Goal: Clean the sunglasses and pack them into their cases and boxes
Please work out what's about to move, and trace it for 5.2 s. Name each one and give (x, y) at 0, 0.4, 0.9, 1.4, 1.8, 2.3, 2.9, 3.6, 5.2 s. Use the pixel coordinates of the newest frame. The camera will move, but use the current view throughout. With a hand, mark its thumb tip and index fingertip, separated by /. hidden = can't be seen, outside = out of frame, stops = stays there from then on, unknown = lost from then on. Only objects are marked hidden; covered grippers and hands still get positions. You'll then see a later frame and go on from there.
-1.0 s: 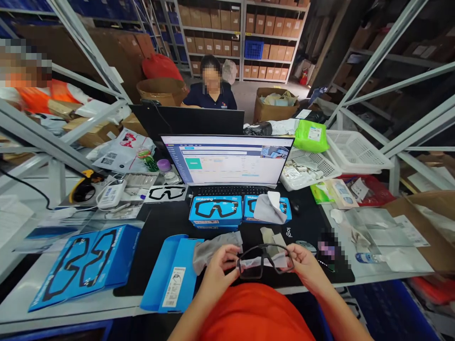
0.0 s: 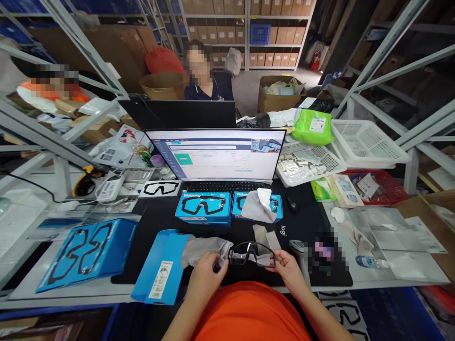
black-framed sunglasses: (261, 254) (251, 254) (246, 256) (234, 262) (227, 265) (224, 268) hidden hidden hidden
grey drawstring pouch: (204, 251) (205, 251) (204, 252) (204, 250) (196, 260) (206, 261) (204, 270) (212, 253) (219, 258)
black glasses case: (238, 265) (238, 265) (238, 265) (238, 265) (238, 265) (238, 265) (238, 265) (238, 265) (219, 269)
left hand: (220, 259)/(221, 261) (222, 261)/(224, 268) (224, 261)/(225, 269) (216, 260)/(217, 270) (216, 267)/(216, 279) (211, 263)/(213, 270) (223, 268)/(226, 277) (210, 285)/(209, 274) (199, 267)/(201, 274)

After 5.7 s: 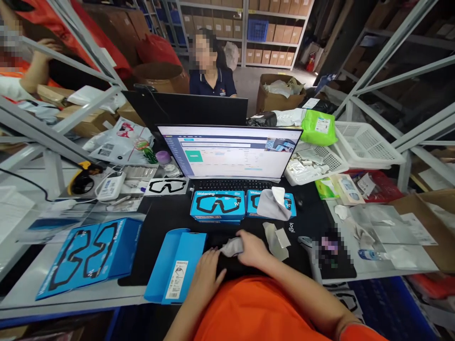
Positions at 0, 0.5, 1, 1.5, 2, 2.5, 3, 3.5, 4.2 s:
grey drawstring pouch: (232, 247) (220, 254) (221, 269) (234, 258) (235, 256) (226, 254) (226, 257) (227, 248) (237, 250)
black glasses case: (233, 260) (232, 270) (226, 267) (235, 259) (236, 262) (230, 259) (230, 260) (232, 257) (236, 252)
left hand: (222, 264)/(222, 251) (225, 277)/(233, 277) (214, 284)/(219, 276) (218, 273)/(221, 254) (219, 276)/(224, 245) (219, 270)/(214, 246) (220, 273)/(218, 249) (217, 273)/(227, 252) (251, 260)/(252, 257)
right hand: (242, 240)/(241, 232) (225, 266)/(224, 248) (224, 286)/(216, 265) (283, 244)/(283, 234) (253, 255)/(245, 249) (231, 249)/(224, 240) (233, 254)/(230, 252) (238, 251)/(232, 249) (280, 252)/(279, 258)

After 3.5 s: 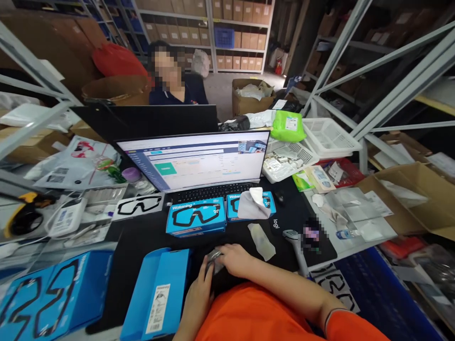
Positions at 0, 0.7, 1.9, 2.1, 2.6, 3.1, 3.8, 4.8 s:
grey drawstring pouch: (215, 260) (223, 260) hidden hidden (222, 271) stops
yellow spare lens: hidden hidden (218, 273) (217, 272) (234, 291) (241, 261) (233, 270) (262, 243)
translucent white lens sleeve: (262, 242) (262, 244) (216, 275) (215, 273) (232, 292) (241, 260) (232, 269) (205, 264)
left hand: (206, 288)/(214, 263) (237, 267)/(238, 263) (203, 288)/(213, 274) (200, 288)/(212, 281) (226, 302)/(224, 296) (222, 280)/(232, 265) (193, 272)/(192, 265) (182, 268)/(183, 273)
right hand: (225, 260)/(219, 259) (266, 252)/(267, 258) (233, 303)/(222, 272) (268, 259)/(253, 263) (242, 287)/(242, 284) (262, 245)/(259, 246) (256, 259)/(253, 265) (284, 243)/(278, 232)

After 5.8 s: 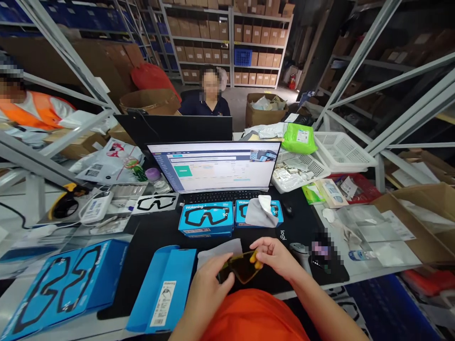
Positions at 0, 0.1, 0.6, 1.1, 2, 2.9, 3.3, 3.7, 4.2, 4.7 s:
yellow spare lens: (240, 267) (237, 262) (229, 250) (239, 250) (236, 256) (225, 277) (227, 285) (223, 281) (208, 259) (223, 243)
light grey cleaning cloth: (261, 212) (261, 212) (284, 221) (241, 257) (252, 256) (239, 288) (247, 287) (245, 287) (237, 261) (246, 255)
left hand: (227, 270)/(233, 254) (225, 268)/(229, 252) (219, 260)/(217, 244) (231, 267)/(232, 258) (224, 263)/(232, 250) (224, 276)/(235, 278) (221, 275)/(224, 277) (202, 276)/(226, 264) (213, 261)/(214, 254) (227, 264)/(222, 255)
right hand: (256, 255)/(252, 247) (263, 232)/(262, 226) (288, 219)/(284, 219) (240, 265)/(239, 266) (248, 246)/(270, 249) (223, 294)/(248, 284) (231, 293)/(252, 279) (234, 297)/(257, 281) (223, 277)/(231, 290) (251, 258)/(268, 263)

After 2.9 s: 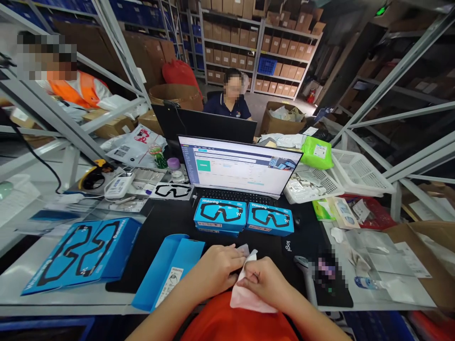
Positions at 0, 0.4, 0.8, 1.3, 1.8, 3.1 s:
yellow spare lens: (240, 273) (242, 280) (238, 276) (225, 253) (244, 240) (243, 238)
light grey cleaning cloth: (249, 287) (256, 289) (257, 288) (250, 261) (263, 257) (256, 247)
left hand: (240, 272)/(251, 275) (237, 270)/(240, 272) (217, 268)/(241, 261) (231, 255)/(229, 249) (246, 259)/(240, 251) (227, 259)/(243, 251)
right hand: (237, 289)/(262, 284) (244, 290)/(267, 280) (250, 293)/(272, 283) (240, 272)/(245, 286) (273, 258)/(284, 267) (258, 234)/(271, 244)

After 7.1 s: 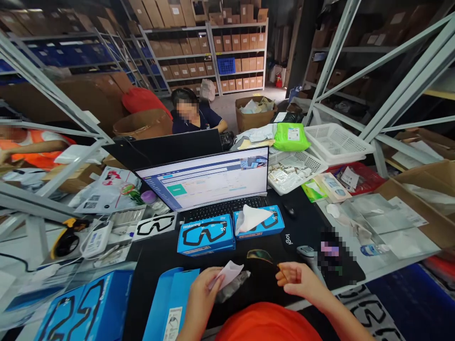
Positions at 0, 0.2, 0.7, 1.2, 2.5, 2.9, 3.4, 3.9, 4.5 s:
yellow spare lens: (263, 265) (259, 277) (257, 287) (256, 293) (259, 304) (262, 301) (265, 308) (258, 300) (251, 288)
translucent white lens sleeve: (227, 276) (228, 278) (224, 296) (217, 306) (224, 316) (235, 317) (231, 328) (234, 308) (230, 306)
left hand: (224, 273)/(227, 273) (223, 280)/(226, 276) (225, 297)/(232, 287) (225, 316)/(233, 303) (228, 332)/(235, 322) (243, 326)/(242, 333) (242, 304)/(252, 297) (241, 292)/(237, 299) (235, 280)/(233, 287)
right hand: (283, 290)/(275, 268) (283, 305)/(273, 285) (281, 317)/(272, 290) (273, 322)/(260, 281) (282, 325)/(263, 283) (279, 321)/(261, 286) (281, 315)/(260, 289) (276, 305)/(254, 279) (265, 294)/(241, 273)

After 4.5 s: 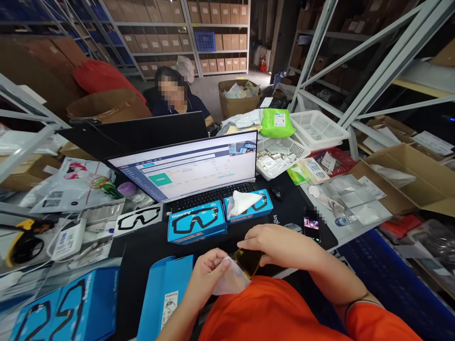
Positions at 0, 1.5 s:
yellow spare lens: (246, 262) (221, 269)
translucent white lens sleeve: (230, 278) (216, 272)
left hand: (231, 258)/(229, 265) (213, 254)/(214, 256)
right hand: (259, 266)/(236, 251) (214, 281)/(208, 246)

